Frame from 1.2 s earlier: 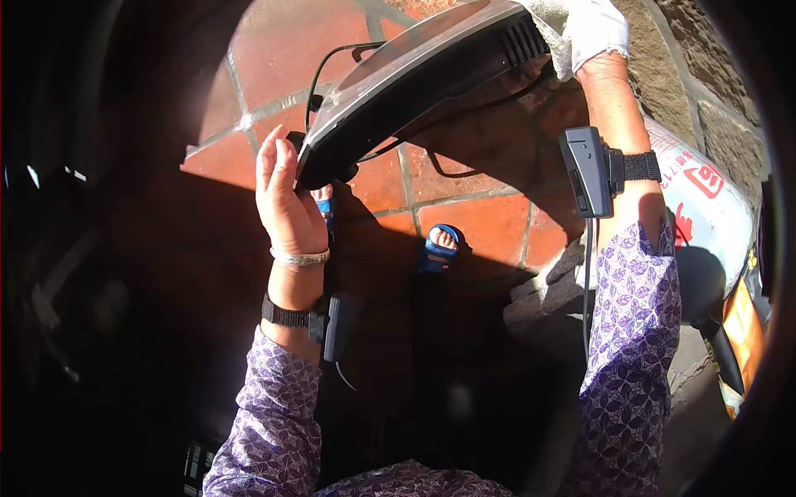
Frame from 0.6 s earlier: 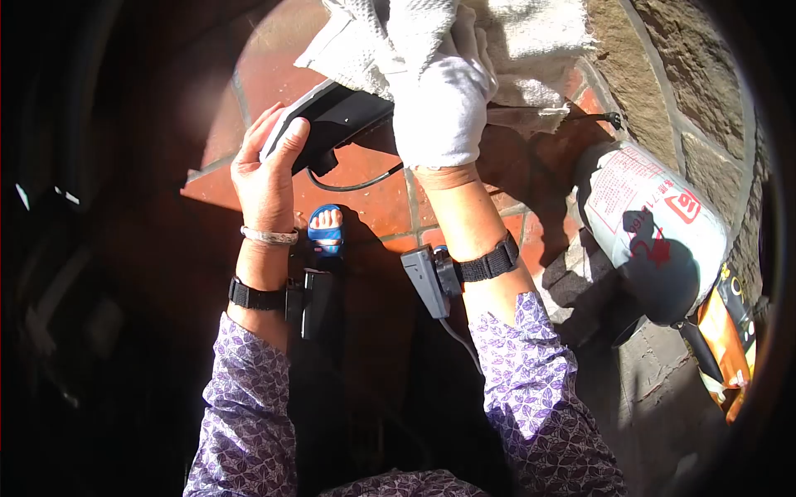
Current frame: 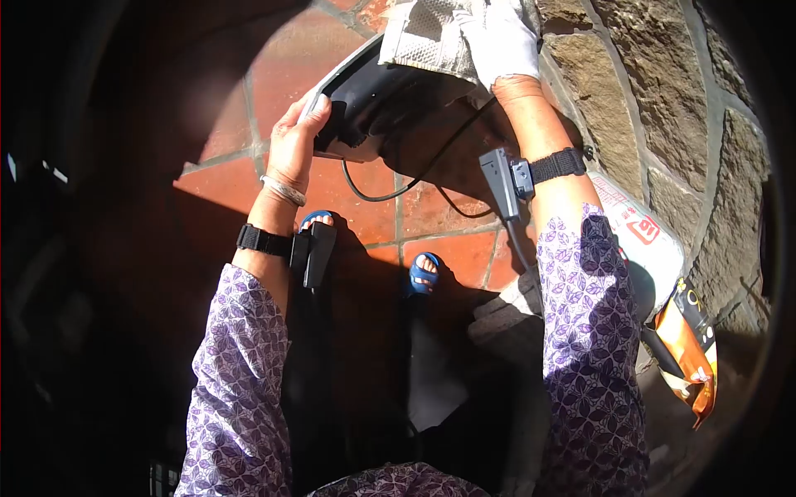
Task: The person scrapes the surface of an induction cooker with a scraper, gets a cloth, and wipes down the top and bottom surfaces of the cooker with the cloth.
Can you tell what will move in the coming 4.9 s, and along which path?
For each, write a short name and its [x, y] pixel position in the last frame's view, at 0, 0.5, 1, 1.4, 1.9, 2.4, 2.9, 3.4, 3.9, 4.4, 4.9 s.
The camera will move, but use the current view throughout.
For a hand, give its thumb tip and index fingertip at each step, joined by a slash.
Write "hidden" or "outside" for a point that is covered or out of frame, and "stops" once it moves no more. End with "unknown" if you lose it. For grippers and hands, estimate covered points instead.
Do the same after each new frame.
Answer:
black induction cooker: [398, 93] [394, 128] [390, 129] [386, 130] [387, 132] [402, 139] [428, 137] [473, 151] [559, 193] [564, 199] [567, 202]
large white textured cloth: [442, 37] [372, 142] [473, 133] [356, 85] [452, 90] [501, 160] [533, 141] [580, 139] [646, 165] stops
left hand: [326, 100]/[325, 88] [306, 182]/[323, 171] [305, 185]/[327, 177] [307, 195]/[325, 190] [313, 194]/[325, 190] [335, 204]/[350, 195] [351, 182]/[365, 185] [411, 199]/[429, 200] [525, 245]/[539, 249] [541, 254]/[554, 257] [552, 257]/[562, 263]
right hand: [467, 17]/outside [370, 192]/[369, 185] [494, 131]/[491, 120] [364, 84]/[364, 75] [447, 117]/[450, 110] [501, 163]/[490, 160] [532, 163]/[527, 151] [585, 148]/[574, 136] [644, 239]/[645, 230] [656, 218]/[659, 209] [656, 182]/[661, 179]

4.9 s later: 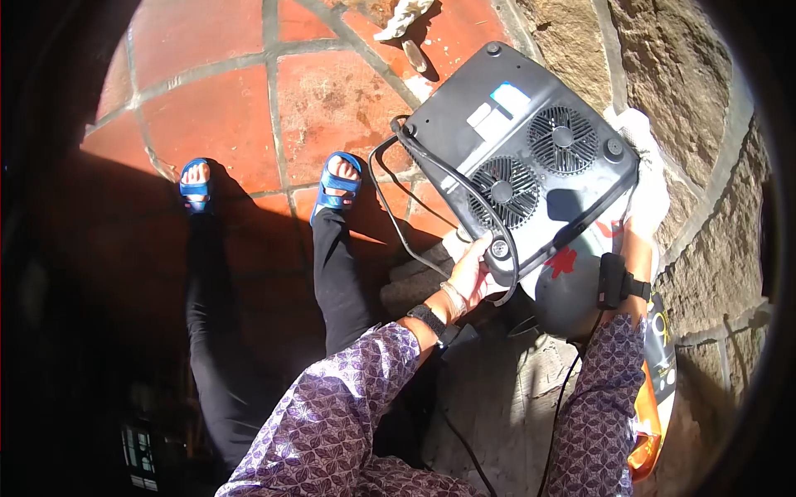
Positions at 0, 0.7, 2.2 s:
black induction cooker: [520, 159] [520, 159] [452, 111]
large white textured cloth: [632, 137] [559, 188] [229, 229]
left hand: [488, 230]/[502, 238] [491, 233]/[501, 240] [218, 251]/[223, 233]
right hand: [642, 161]/[647, 159] [555, 241]/[559, 238] [395, 61]/[396, 48]

